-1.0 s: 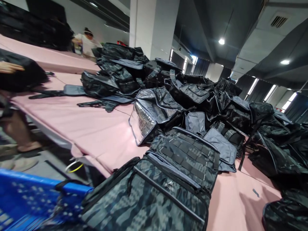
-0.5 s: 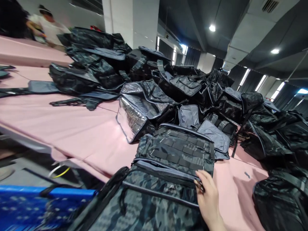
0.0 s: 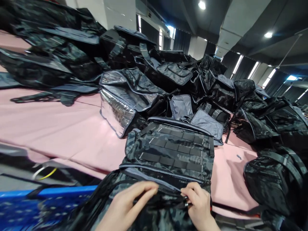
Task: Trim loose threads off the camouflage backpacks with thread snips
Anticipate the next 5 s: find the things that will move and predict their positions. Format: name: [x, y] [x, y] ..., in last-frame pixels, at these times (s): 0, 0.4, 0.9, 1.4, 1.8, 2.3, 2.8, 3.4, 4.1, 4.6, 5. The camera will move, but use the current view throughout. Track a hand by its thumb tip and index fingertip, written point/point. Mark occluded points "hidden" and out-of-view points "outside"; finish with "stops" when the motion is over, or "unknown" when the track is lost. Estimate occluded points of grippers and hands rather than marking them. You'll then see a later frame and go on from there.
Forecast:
camouflage backpack with webbing and foil lining: [161, 180] [165, 182] [161, 189] [165, 187] [183, 181] [198, 185] [197, 187] [195, 193] [188, 192] [182, 193] [184, 194]
thread snips with red end: [187, 201] [189, 205] [188, 213] [184, 207] [208, 177] [186, 198] [180, 211] [170, 230] outside outside outside
left hand: [154, 194]/[157, 192] [173, 173]/[174, 177] unknown
right hand: [192, 196]/[181, 193] [195, 201]/[184, 196] [198, 211]/[184, 204] [193, 209]/[180, 200] [210, 178]/[201, 177] [186, 198]/[176, 191] [175, 207]/[172, 196] [165, 221]/[167, 211] [167, 227]/[165, 223] outside outside/[167, 227]

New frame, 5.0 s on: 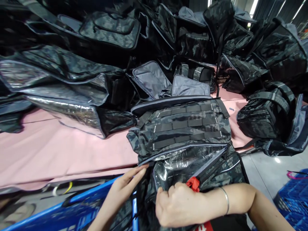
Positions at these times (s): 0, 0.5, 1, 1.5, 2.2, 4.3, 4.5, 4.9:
camouflage backpack with webbing and foil lining: [186, 156] [184, 155] [186, 155] [187, 156] [186, 159] [180, 162] [178, 163] [189, 160]
thread snips with red end: [179, 198] [178, 200] [178, 198] [178, 196] [171, 162] [172, 190] [173, 191] [174, 191]
left hand: [147, 172]/[148, 168] [155, 170]/[150, 176] [146, 192]/[147, 185] [158, 168]/[160, 167] [156, 163]/[158, 160] unknown
right hand: [162, 203]/[159, 196] [161, 206]/[159, 199] [164, 202]/[161, 198] [164, 200]/[163, 194] [169, 163]/[170, 159] [173, 190]/[164, 177] [178, 187]/[166, 176] [178, 190]/[162, 179]

